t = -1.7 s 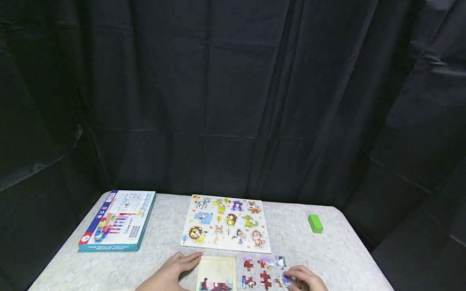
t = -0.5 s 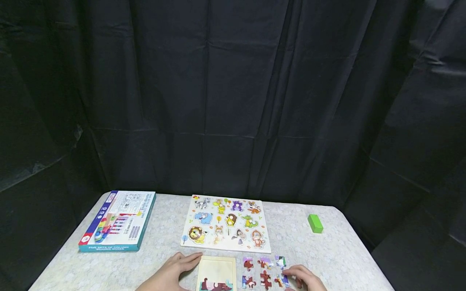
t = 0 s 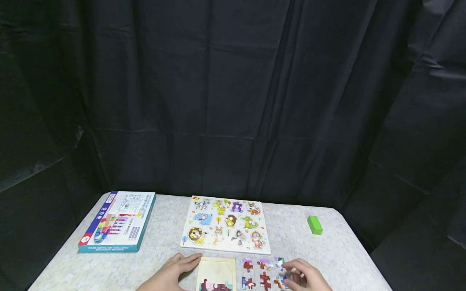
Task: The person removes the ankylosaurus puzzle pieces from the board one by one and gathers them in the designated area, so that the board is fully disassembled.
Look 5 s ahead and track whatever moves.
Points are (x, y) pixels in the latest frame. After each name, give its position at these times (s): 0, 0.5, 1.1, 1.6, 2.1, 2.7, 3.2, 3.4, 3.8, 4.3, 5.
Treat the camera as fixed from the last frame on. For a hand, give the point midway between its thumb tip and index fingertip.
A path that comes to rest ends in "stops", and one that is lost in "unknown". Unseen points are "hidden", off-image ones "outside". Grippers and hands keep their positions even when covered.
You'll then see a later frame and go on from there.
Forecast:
right hand: (288, 268) (258, 255) (223, 253) (213, 264) (210, 272) (213, 278) stops

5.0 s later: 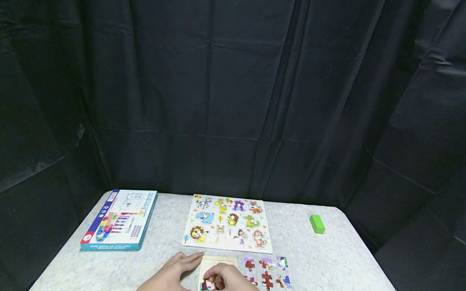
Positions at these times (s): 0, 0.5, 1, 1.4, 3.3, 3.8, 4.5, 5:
maroon, white and teal corner jigsaw piece: (208, 285) (210, 276) (231, 250) (248, 261) hidden hidden hidden hidden
right hand: (216, 278) (218, 269) (237, 245) (255, 255) unknown

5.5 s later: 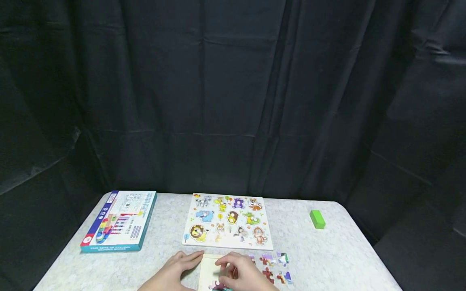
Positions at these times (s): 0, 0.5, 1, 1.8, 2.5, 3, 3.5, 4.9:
right hand: (226, 266) (226, 273) (225, 276) stops

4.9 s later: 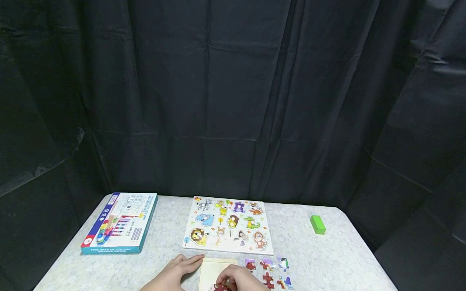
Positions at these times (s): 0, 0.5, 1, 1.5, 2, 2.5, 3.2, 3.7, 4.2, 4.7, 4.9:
maroon edge jigsaw piece with teal strip: (220, 288) (218, 279) (222, 272) (250, 261) (272, 281) hidden hidden hidden hidden hidden hidden
right hand: (228, 280) (228, 272) (231, 266) (256, 256) (278, 272) outside outside outside outside (278, 287) (280, 280)

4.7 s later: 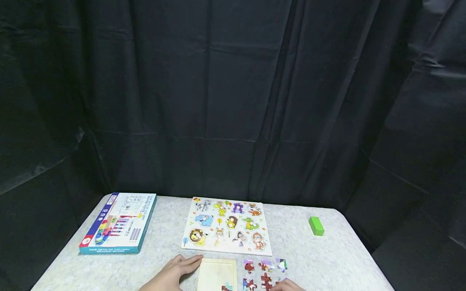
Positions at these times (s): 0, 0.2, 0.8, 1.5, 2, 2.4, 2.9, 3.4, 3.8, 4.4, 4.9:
teal corner jigsaw piece with maroon patch: (227, 288) (227, 288) (227, 288) (227, 288) (227, 288) (228, 288) (228, 288) (228, 288) (227, 287) (227, 286) (232, 271)
right hand: (276, 288) (279, 281) (256, 265) (237, 271) (238, 277) (239, 281) (239, 281) (238, 280) (237, 282) (237, 281) (243, 265)

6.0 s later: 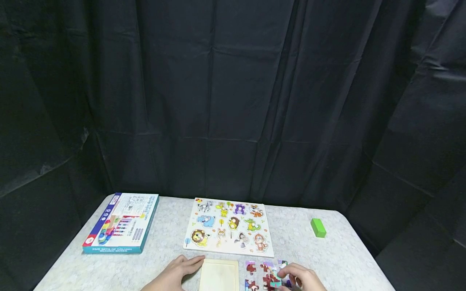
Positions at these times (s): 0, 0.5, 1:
right hand: (284, 273) outside unknown

